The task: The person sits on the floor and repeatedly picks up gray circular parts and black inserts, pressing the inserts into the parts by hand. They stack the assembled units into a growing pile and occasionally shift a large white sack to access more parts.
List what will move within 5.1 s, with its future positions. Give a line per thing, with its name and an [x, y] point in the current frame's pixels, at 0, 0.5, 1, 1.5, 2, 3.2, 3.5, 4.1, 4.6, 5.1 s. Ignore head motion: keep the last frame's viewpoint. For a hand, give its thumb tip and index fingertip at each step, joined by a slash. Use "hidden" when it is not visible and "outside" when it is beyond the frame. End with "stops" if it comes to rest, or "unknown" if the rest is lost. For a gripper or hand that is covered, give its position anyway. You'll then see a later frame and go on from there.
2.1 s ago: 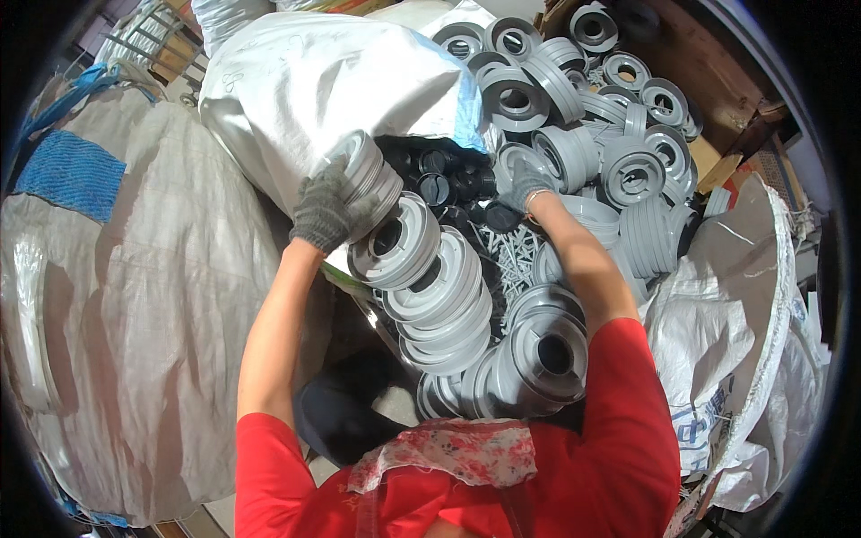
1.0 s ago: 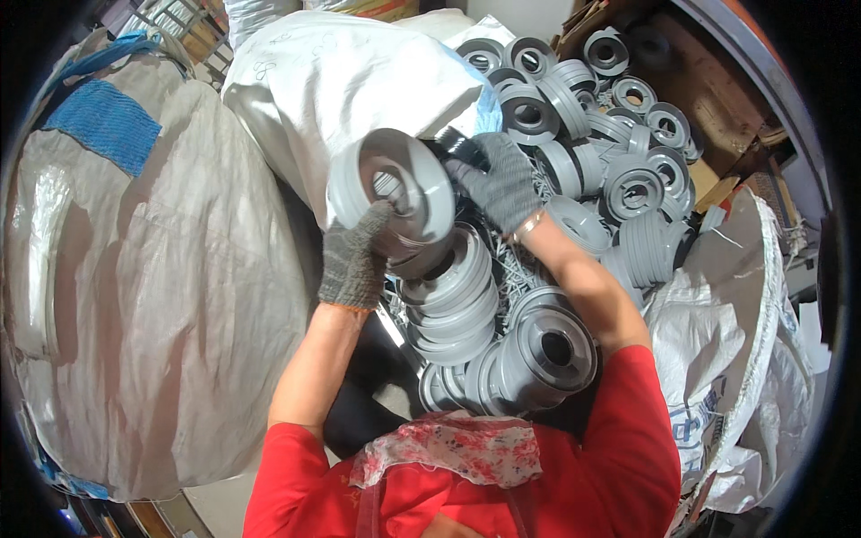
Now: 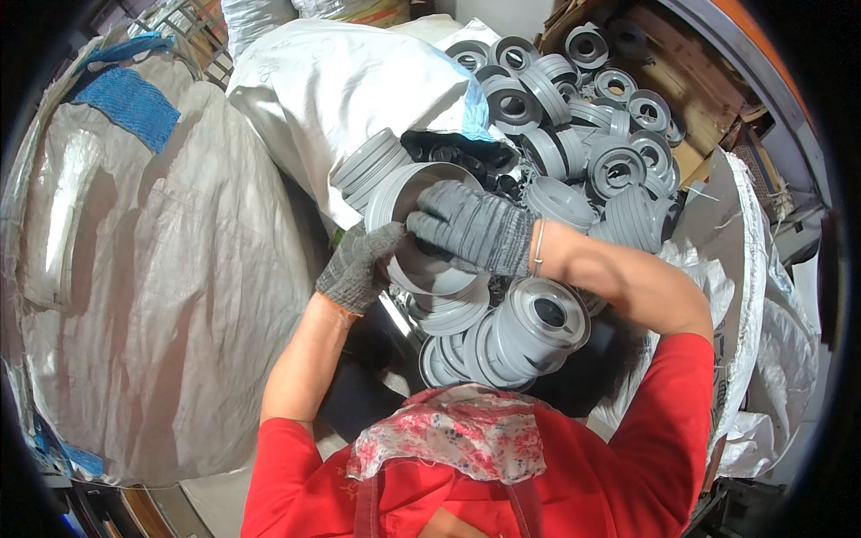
gray plastic wheel: [424, 226] [427, 203] [356, 148] stops
gray plastic wheel: [560, 206] [560, 206] [529, 165] [392, 155] [405, 167] [421, 171] [392, 112] [346, 128] stops
gray plastic wheel: [543, 153] [543, 153] [543, 153] [543, 153] [543, 153] [543, 153] [543, 153] [447, 116] [391, 161] [435, 199]
black round insert: [425, 231] [459, 223] hidden hidden hidden hidden hidden hidden hidden hidden
black round insert: hidden hidden hidden hidden [427, 177] [444, 186] hidden hidden hidden hidden
black round insert: hidden hidden hidden hidden hidden hidden hidden hidden [483, 155] [451, 206]
left hand: [399, 227]/[411, 205] [440, 264]/[412, 204] [387, 152]/[371, 126] [386, 170]/[385, 163] [396, 190]/[404, 176] [433, 209]/[423, 186] [406, 176]/[382, 109] [391, 122]/[387, 108] [379, 171]/[371, 155] [429, 220]/[431, 196]
right hand: [444, 252]/[416, 209] [427, 196]/[418, 186] [511, 206]/[525, 163] [464, 173]/[475, 165] [427, 199]/[425, 147] [436, 204]/[453, 181] [459, 132]/[474, 109] [503, 115]/[503, 94] [473, 161]/[483, 149] [457, 226]/[454, 172]

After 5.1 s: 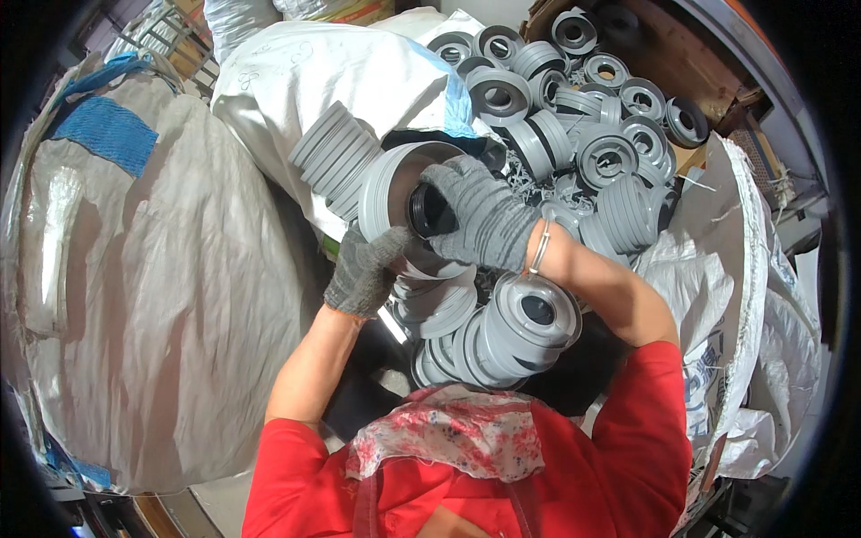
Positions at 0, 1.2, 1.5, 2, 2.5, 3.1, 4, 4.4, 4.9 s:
gray plastic wheel: [410, 204] [507, 314] [495, 322] stops
gray plastic wheel: hidden [559, 227] [567, 146] [402, 166] [438, 186] [371, 205] [439, 239] [427, 229] [485, 261]
black round insert: [429, 210] [499, 315] [489, 320] stops
black round insert: hidden hidden hidden hidden hidden hidden [446, 247] [450, 229] [473, 248]
left hand: [401, 228]/[406, 202] [475, 361]/[488, 286] [439, 210]/[422, 176] [384, 181]/[385, 165] [427, 204]/[424, 182] [376, 238]/[362, 209] [423, 253]/[426, 221] [440, 264]/[432, 222] [476, 343]/[474, 279]
right hand: [434, 230]/[429, 175] [534, 237]/[549, 205] [562, 151]/[575, 135] [488, 202]/[488, 188] [489, 166]/[490, 154] [541, 236]/[543, 221] [462, 255]/[444, 221] [452, 255]/[448, 203] [497, 174]/[499, 155]

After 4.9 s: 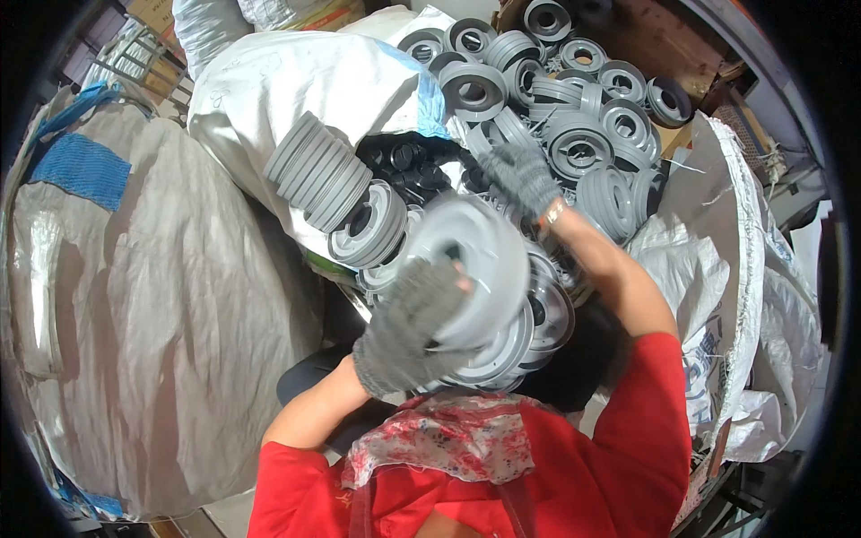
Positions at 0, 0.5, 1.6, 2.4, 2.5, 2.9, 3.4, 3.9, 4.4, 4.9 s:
gray plastic wheel: [492, 145] [481, 123] [354, 176] [357, 182] [386, 180] [406, 190] [423, 209] [455, 282] [445, 259] [430, 254]
black round insert: [451, 256] [471, 260] [471, 260] [471, 260] [471, 260] hidden hidden hidden hidden hidden
black round insert: hidden hidden hidden [443, 147] [417, 146] [424, 188] [457, 211] [452, 288] [457, 269] [448, 265]
left hand: [462, 351]/[454, 288] [428, 218]/[410, 185] [384, 203]/[366, 186] [378, 197]/[371, 183] [376, 190]/[379, 176] [412, 220]/[410, 205] [426, 252]/[420, 212] [425, 275]/[437, 258] [427, 277]/[431, 248] [422, 275]/[421, 251]
right hand: [476, 172]/[477, 152] [473, 148]/[481, 131] [422, 190]/[422, 168] [448, 143]/[457, 132] [427, 149]/[434, 129] [431, 205]/[432, 138] [447, 245]/[451, 171] [476, 304]/[447, 290] [461, 296]/[450, 239] [449, 299]/[449, 234]

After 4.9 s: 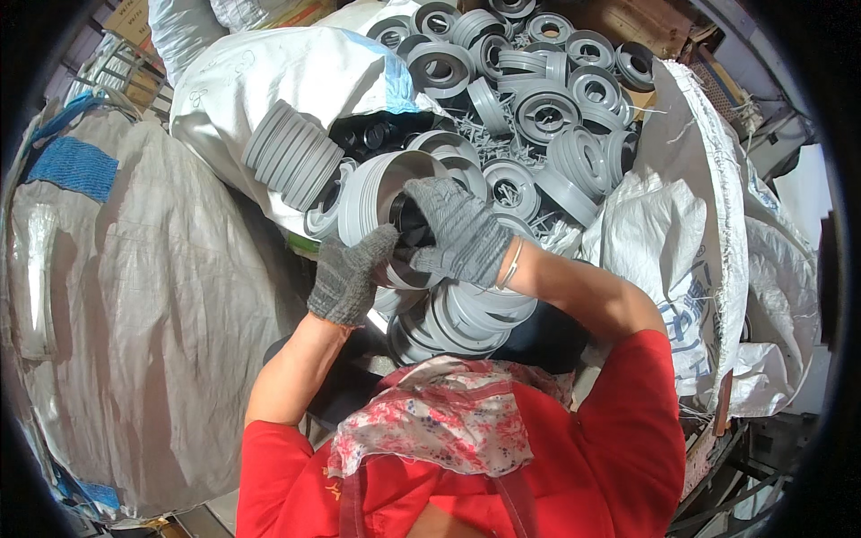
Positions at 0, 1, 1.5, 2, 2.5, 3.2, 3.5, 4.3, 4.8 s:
gray plastic wheel: [498, 296] [498, 296] [498, 296] [498, 296] [535, 244] [556, 265] [570, 282] [734, 308] hidden
gray plastic wheel: [444, 151] [444, 151] [444, 151] [479, 96] [532, 186] [540, 206] [570, 220] hidden hidden
gray plastic wheel: [396, 215] [420, 218] [441, 195] [453, 166] [471, 202] [495, 254] stops
stack of gray wheels: [457, 320] [457, 320] [457, 320] [457, 320] [498, 288] [502, 298] [516, 314] [583, 230] hidden
black round insert: [409, 219] [447, 234] [441, 191] hidden hidden hidden [496, 254] hidden hidden
left hand: [385, 231]/[386, 212] [442, 266]/[415, 216] [456, 238]/[449, 196] [495, 218]/[461, 160] [429, 314]/[404, 297] [415, 327]/[383, 327] [449, 352]/[410, 335] [308, 316]/[145, 234] unknown
right hand: [415, 255]/[409, 192] [439, 255]/[429, 209] [467, 152]/[466, 155] [488, 114]/[498, 97] [535, 211]/[551, 169] [574, 226]/[569, 212] [598, 260]/[598, 233] [529, 243]/[516, 208] unknown

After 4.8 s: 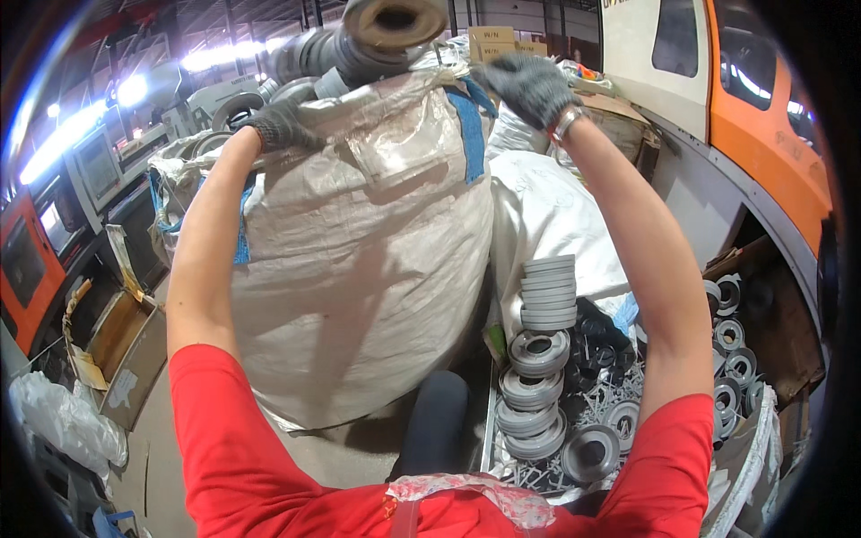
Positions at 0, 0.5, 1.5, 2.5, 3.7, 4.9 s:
gray plastic wheel: [592, 453] [592, 453] [592, 453] [592, 453] [592, 451] [535, 371]
black round insert: hidden hidden hidden hidden [594, 450] [530, 352]
left hand: [325, 135]/[324, 86] [329, 138]/[301, 130] [532, 295]/[524, 254] [419, 36]/[408, 16] [514, 375]/[512, 350] [424, 446]/[425, 442]
right hand: [478, 77]/[497, 71] [460, 218]/[484, 185] [554, 327]/[551, 326] [575, 68]/[587, 22] [600, 449]/[621, 431] [551, 378]/[572, 376]

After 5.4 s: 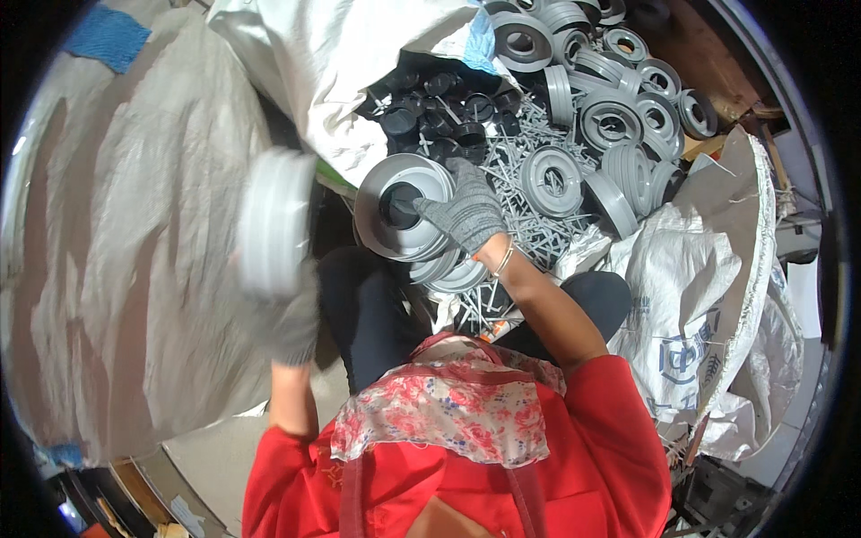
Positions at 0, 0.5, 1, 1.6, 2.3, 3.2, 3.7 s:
gray plastic wheel: [405, 206] [396, 211] [338, 107] hidden hidden hidden hidden
stack of gray wheels: [444, 262] [418, 235] [370, 143] hidden hidden hidden hidden
gray plastic wheel: [276, 222] [362, 204] [248, 99] hidden hidden hidden hidden
gray plastic wheel: [609, 203] [609, 203] [609, 203] [609, 203] [609, 203] [437, 223] [404, 247]
gray plastic wheel: [628, 178] [628, 178] [628, 178] [628, 178] [628, 178] [484, 270] [530, 241]
left hand: [308, 268]/[251, 248] [387, 257]/[344, 203] [290, 285]/[130, 193] unknown
right hand: [414, 209]/[448, 166] [453, 246]/[463, 226] [500, 206]/[501, 171] [288, 164]/[280, 122] [636, 110]/[647, 105] [558, 177]/[572, 135] [641, 160]/[654, 131]

